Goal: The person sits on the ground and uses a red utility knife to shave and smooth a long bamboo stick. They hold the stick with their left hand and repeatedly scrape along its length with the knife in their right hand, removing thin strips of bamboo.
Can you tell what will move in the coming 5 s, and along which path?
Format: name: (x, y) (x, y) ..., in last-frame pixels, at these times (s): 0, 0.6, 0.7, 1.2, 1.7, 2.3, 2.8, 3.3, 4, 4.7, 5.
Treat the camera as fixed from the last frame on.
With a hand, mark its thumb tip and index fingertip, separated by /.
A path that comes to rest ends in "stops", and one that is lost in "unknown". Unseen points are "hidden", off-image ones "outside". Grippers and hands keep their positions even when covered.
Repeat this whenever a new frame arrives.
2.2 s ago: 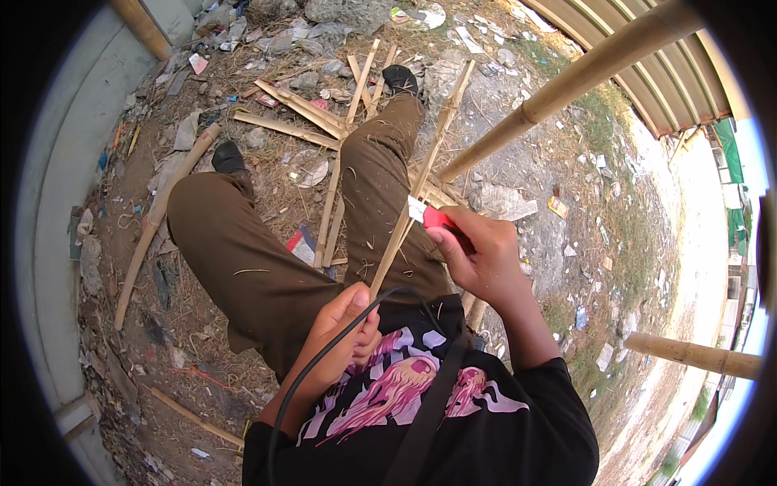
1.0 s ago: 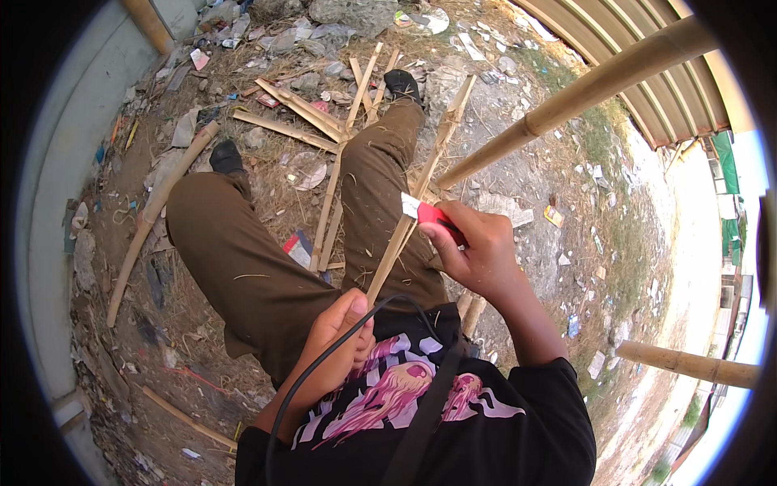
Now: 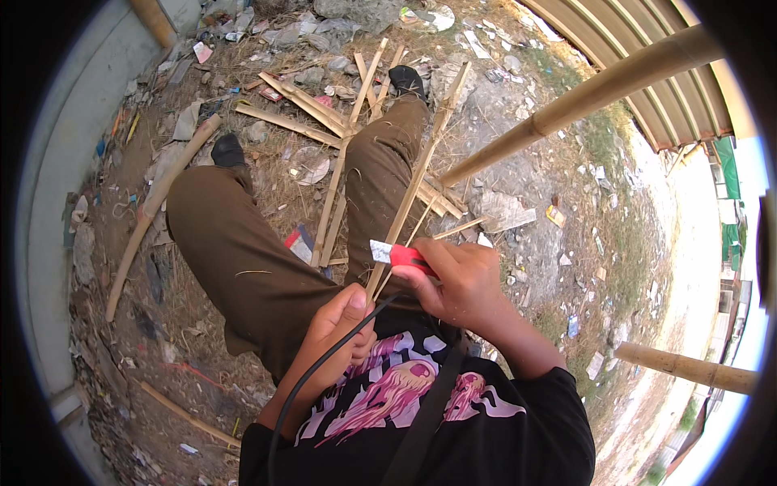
red utility knife: (404, 256) (396, 280) (424, 232) (423, 215) (411, 230) (448, 168) (445, 170) (435, 225) (401, 234) (423, 209) (409, 211)
long split bamboo stick: (412, 192) (417, 190) (422, 197) (417, 194) (407, 191) (414, 195) (410, 197) (416, 191) (403, 185) (414, 190) (396, 189)
left hand: (363, 289)/(368, 321) (359, 289)/(366, 323) (363, 294)/(367, 328) (362, 289)/(365, 322) (360, 282)/(364, 314) (366, 291)/(367, 316) (368, 293)/(370, 313) (374, 300)/(380, 305) (370, 295)/(369, 267) (372, 301)/(381, 290) (356, 282)/(360, 294)
right hand: (408, 256)/(432, 244) (400, 273)/(429, 262) (420, 241)/(448, 240) (423, 226)/(442, 224) (406, 252)/(434, 245) (428, 195)/(455, 200) (419, 200)/(446, 204) (431, 232)/(453, 233) (402, 241)/(430, 239) (425, 213)/(451, 213) (404, 219)/(429, 219)

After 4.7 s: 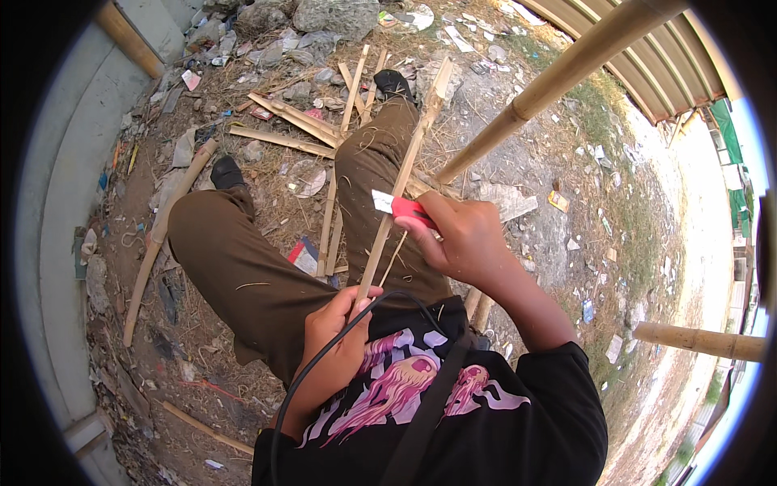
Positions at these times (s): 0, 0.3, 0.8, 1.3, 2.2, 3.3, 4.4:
red utility knife: (407, 209) (394, 212) (363, 246) (385, 241) (386, 239) (501, 125) (471, 186)
long split bamboo stick: (397, 191) (379, 192) (348, 201) (380, 170) (386, 150) (439, 181) (359, 175)
left hand: (367, 303)/(376, 292) (350, 286)/(356, 298) (323, 322)/(333, 334) (358, 288)/(369, 302) (359, 285)/(367, 297) (376, 308)/(376, 319) (347, 321)/(346, 321)
right hand: (408, 213)/(436, 209) (389, 221)/(416, 217) (361, 261)/(380, 253) (396, 228)/(419, 224) (370, 256)/(400, 230) (477, 150)/(477, 167) (467, 191)/(475, 197)

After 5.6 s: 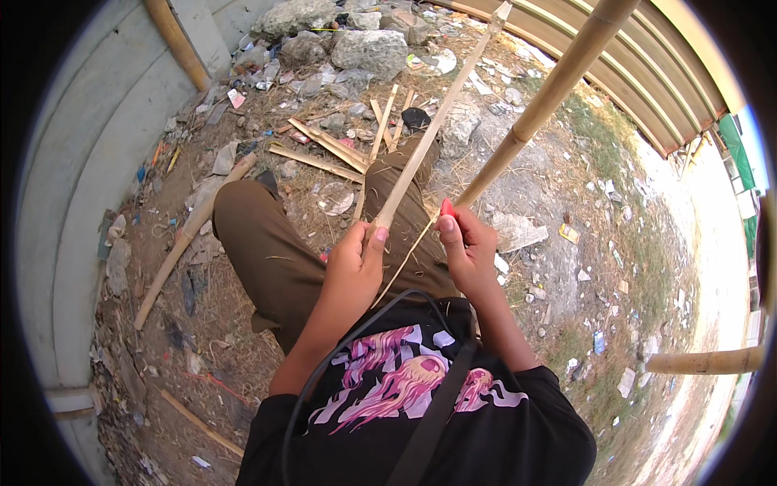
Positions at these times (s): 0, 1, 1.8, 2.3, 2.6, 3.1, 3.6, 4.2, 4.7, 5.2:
red utility knife: (447, 208) (472, 128) (507, 113) (405, 250) (470, 160) (411, 238) (473, 146) (404, 258) (547, 133) (418, 247)
long split bamboo stick: (410, 170) (445, 158) (453, 166) (424, 164) (446, 171) (426, 169) (422, 172) (427, 181) (471, 190) (436, 186)
left hand: (382, 230)/(382, 236) (383, 240)/(391, 269) (384, 245)/(391, 273) (374, 245)/(382, 272) (384, 252)/(389, 280) (377, 250)/(381, 276) (372, 251)/(374, 277) (375, 250)/(379, 283) (389, 266)/(377, 294) (381, 256)/(378, 289)
right hand: (439, 218)/(442, 229) (452, 141)/(463, 160) (483, 127)/(482, 153) (398, 262)/(423, 256) (442, 181)/(463, 191) (399, 254)/(427, 249) (459, 169)/(471, 187) (395, 267)/(425, 261) (524, 139)/(511, 165) (407, 259)/(437, 255)

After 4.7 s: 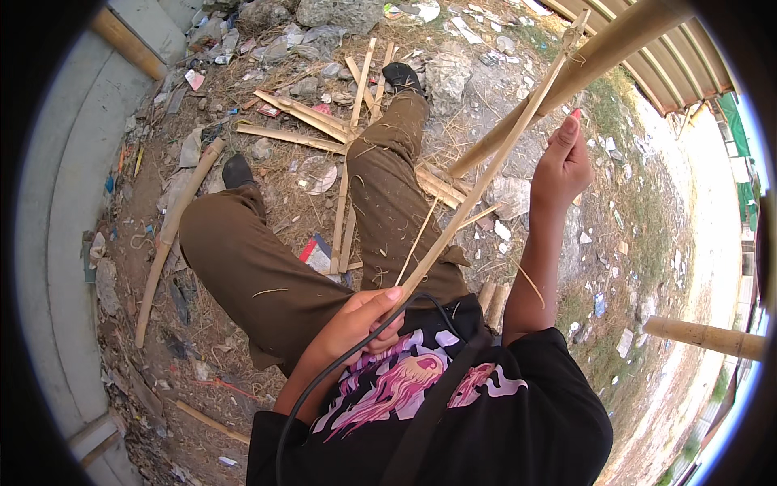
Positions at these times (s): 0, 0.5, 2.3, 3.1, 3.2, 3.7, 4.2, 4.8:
red utility knife: (575, 115) (421, 253) (464, 224) (461, 193) (412, 254) (383, 300) (423, 234) (383, 300)
long split bamboo stick: (483, 182) (438, 176) (469, 173) (439, 175) (423, 173) (397, 177) (394, 196) (386, 196)
left hand: (390, 282)/(380, 316) (379, 269)/(380, 307) (388, 287)/(384, 322) (372, 300)/(375, 327) (364, 296)/(370, 318) (355, 297)/(368, 306) (353, 306)/(367, 319) (349, 301)/(367, 307)
right hand: (549, 121)/(528, 148) (410, 270)/(444, 261) (449, 236)/(480, 234) (453, 203)/(467, 216) (407, 268)/(429, 263) (382, 315)/(409, 300) (405, 251)/(423, 260) (378, 316)/(409, 302)

